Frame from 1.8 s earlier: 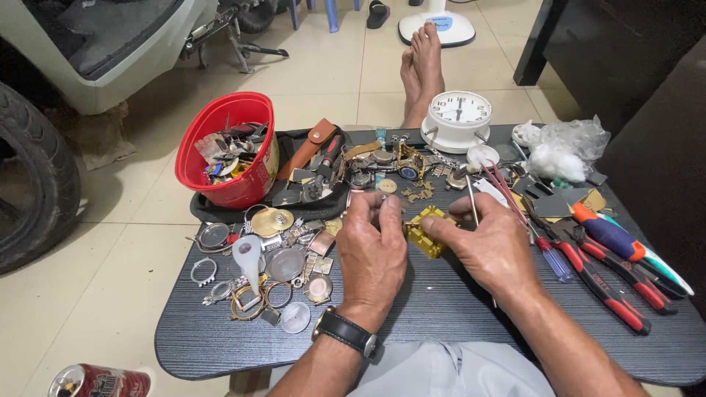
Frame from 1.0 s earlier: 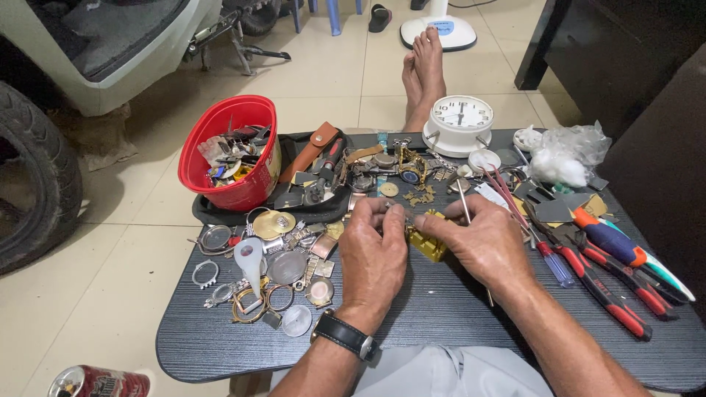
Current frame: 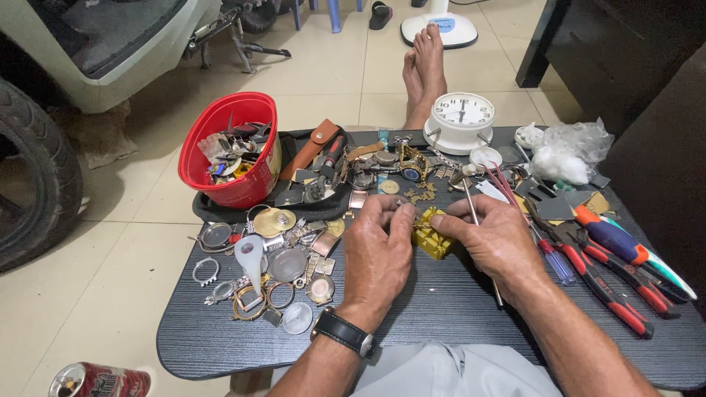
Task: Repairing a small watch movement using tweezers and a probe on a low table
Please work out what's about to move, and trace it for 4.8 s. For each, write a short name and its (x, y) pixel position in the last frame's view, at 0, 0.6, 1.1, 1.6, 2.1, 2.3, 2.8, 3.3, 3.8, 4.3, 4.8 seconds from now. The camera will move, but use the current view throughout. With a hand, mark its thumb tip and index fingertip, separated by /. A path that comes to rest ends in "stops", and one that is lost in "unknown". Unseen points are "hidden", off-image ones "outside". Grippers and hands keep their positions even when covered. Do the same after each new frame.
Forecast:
small watchmaker's hammer: (475, 218) (475, 219) (476, 219) (475, 218) (475, 219) (476, 217) (466, 214) (469, 214) (469, 215) (471, 217) (475, 196)
left hand: (406, 208)/(407, 206) (405, 208)/(408, 204) (396, 206)/(398, 203) (398, 207)/(399, 204) (397, 207)/(400, 205) (390, 206)/(394, 201) (392, 206)/(395, 203) (395, 206)/(399, 204) (401, 208)/(402, 204) (407, 209)/(408, 206) (422, 218)/(419, 208)
right hand: (433, 226)/(449, 218) (433, 226)/(448, 216) (433, 226)/(449, 216) (434, 226)/(450, 217) (433, 226)/(450, 217) (427, 217)/(451, 215) (419, 226)/(449, 215) (418, 225)/(445, 217) (420, 227)/(445, 217) (427, 224)/(448, 215) (478, 206)/(477, 195)

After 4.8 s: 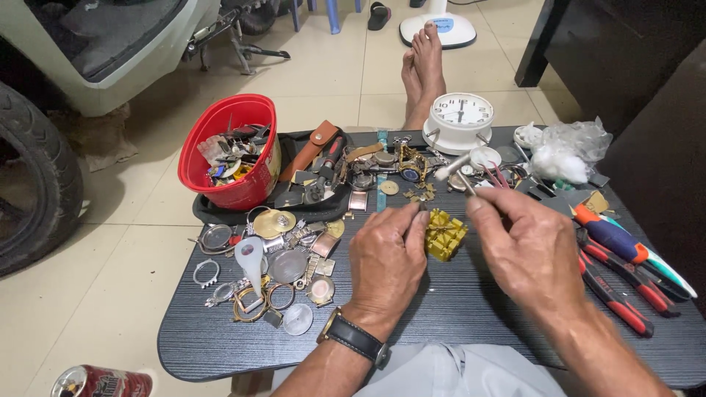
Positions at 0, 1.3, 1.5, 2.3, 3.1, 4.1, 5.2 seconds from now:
small watchmaker's hammer: (475, 196) (485, 192) (452, 201) (443, 205) (470, 205) (470, 221) (470, 220)
left hand: (423, 219)/(420, 209) (422, 224)/(424, 214) (424, 224)/(426, 211) (415, 235)/(425, 217) (422, 232)/(426, 223) (419, 241)/(418, 212) (413, 237)/(420, 216)
right hand: (478, 206)/(477, 196) (486, 203)/(484, 198) (431, 212)/(443, 203) (430, 215)/(429, 207) (477, 216)/(472, 206) (453, 230)/(460, 214) (453, 234)/(460, 220)

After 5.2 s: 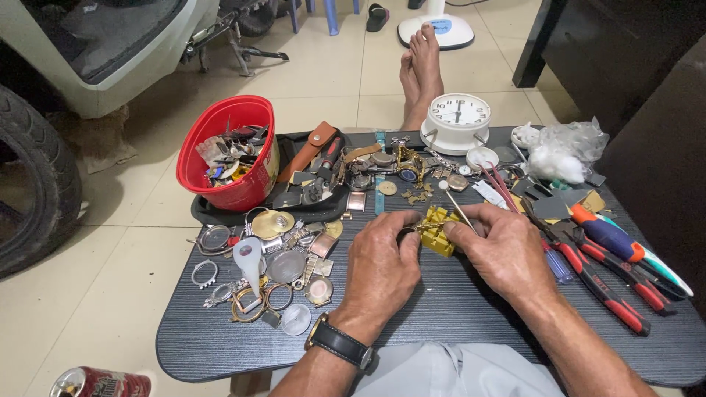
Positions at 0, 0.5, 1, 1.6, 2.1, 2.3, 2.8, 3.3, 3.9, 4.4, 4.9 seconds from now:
small watchmaker's hammer: (467, 219) (463, 213) (474, 206) (465, 205) (474, 221) (472, 222) (471, 223) (472, 210) (472, 215) (486, 214) (490, 215)
small watch with thin gold band: (422, 227) (427, 228) (438, 225) (439, 223) (427, 226) (426, 227) (424, 224) (439, 222) (434, 221) (442, 215) (446, 216)
left hand: (411, 237)/(417, 216) (415, 239)/(420, 217) (425, 226)/(422, 238) (426, 227)/(425, 235) (408, 244)/(409, 208) (409, 235)/(412, 204) (412, 228)/(419, 203) (424, 230)/(438, 210) (422, 227)/(433, 207) (423, 221)/(435, 201) (429, 223)/(441, 204)
right hand: (451, 233)/(457, 219) (468, 223)/(461, 213) (480, 221)/(471, 199) (479, 222)/(465, 207) (447, 238)/(465, 214) (447, 242)/(464, 221) (446, 243)/(462, 223) (455, 230)/(443, 200) (444, 231)/(453, 218) (453, 225)/(465, 214) (463, 227)/(469, 215)

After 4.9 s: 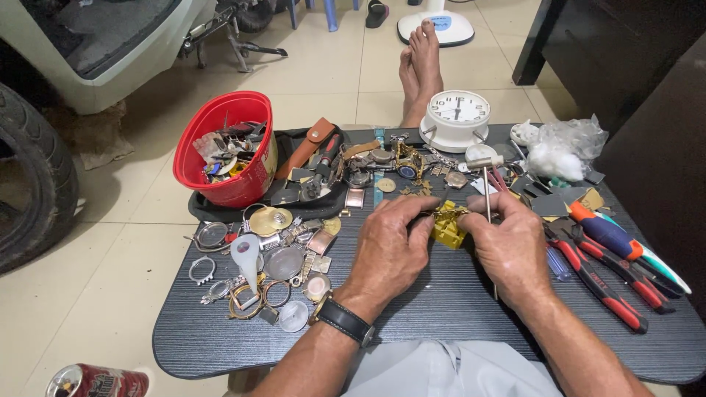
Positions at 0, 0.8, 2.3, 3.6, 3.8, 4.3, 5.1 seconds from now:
small watchmaker's hammer: (489, 212) (495, 190) (480, 212) (497, 200) (497, 206) (487, 210) (486, 214)
left hand: (428, 218)/(440, 200) (424, 223)/(432, 202) (425, 221)/(438, 201) (430, 229)/(436, 191) (428, 228)/(437, 189) (405, 215)/(421, 197) (436, 222)/(441, 210)
right hand: (462, 223)/(467, 211) (494, 199)/(482, 193) (452, 223)/(453, 198) (463, 190)/(468, 186) (458, 215)/(465, 208) (454, 226)/(462, 212) (451, 228)/(457, 212)

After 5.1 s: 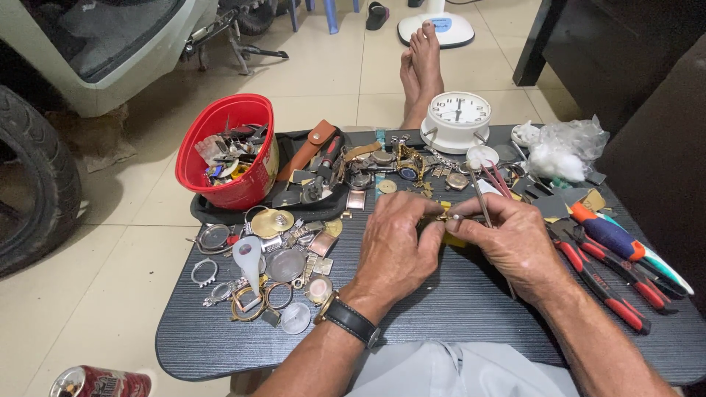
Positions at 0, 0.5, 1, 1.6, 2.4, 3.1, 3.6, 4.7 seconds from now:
small watchmaker's hammer: (487, 216) (491, 213) (514, 212) (531, 208) (537, 211) (523, 213) (524, 212) (499, 214)
yellow watch band holder block: (452, 228) (452, 228) (453, 224) (453, 203) (470, 228) (468, 227) (465, 223) (455, 222)
small watch with thin gold band: (450, 217) (450, 208) (479, 198) (488, 200) (489, 201) (478, 203) (477, 208) (453, 211)
left hand: (437, 224)/(441, 212) (425, 215)/(433, 210) (451, 242)/(435, 189) (447, 191)/(432, 205) (467, 243)/(460, 225) (436, 212)/(420, 178) (440, 238)/(459, 181) (433, 221)/(440, 208)
right hand: (451, 230)/(457, 214) (459, 224)/(464, 208) (473, 202)/(482, 191) (499, 196)/(504, 188) (502, 198)/(503, 189) (487, 205)/(487, 197) (490, 211)/(491, 204) (461, 217)/(469, 204)

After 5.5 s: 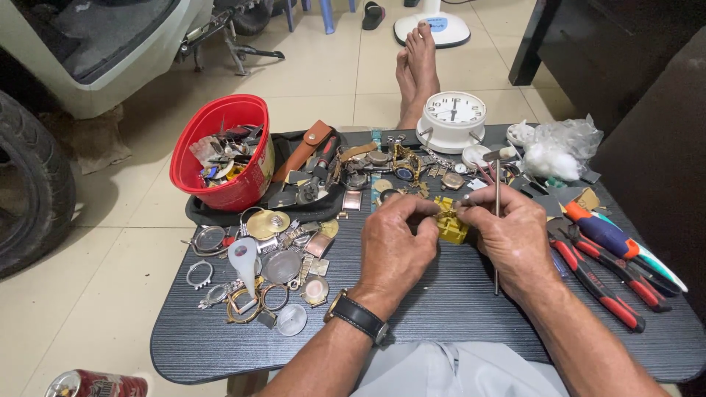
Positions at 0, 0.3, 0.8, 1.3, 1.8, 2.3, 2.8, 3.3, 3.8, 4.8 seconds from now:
small watchmaker's hammer: (498, 212) (494, 212) (507, 208) (496, 211) (492, 212) (491, 209) (486, 212) (492, 214) (485, 215) (484, 216)
small watch with thin gold band: (450, 208) (445, 210) (446, 216) (444, 215) (441, 214) stops
left hand: (428, 222)/(438, 212) (426, 221)/(434, 209) (429, 220)/(435, 212) (439, 214)/(445, 205) (433, 208)/(438, 213) (413, 203)/(424, 197) (408, 202)/(418, 202) (409, 188)/(416, 191) (416, 194)/(423, 198) (418, 194)/(423, 200)
right hand: (463, 215)/(468, 202) (458, 214)/(462, 200) (471, 200)/(479, 189) (467, 208)/(470, 196) (462, 211)/(464, 199) (469, 195)/(463, 191) (457, 206)/(460, 204) (448, 206)/(462, 195) (447, 212)/(460, 201) (446, 213)/(458, 201)

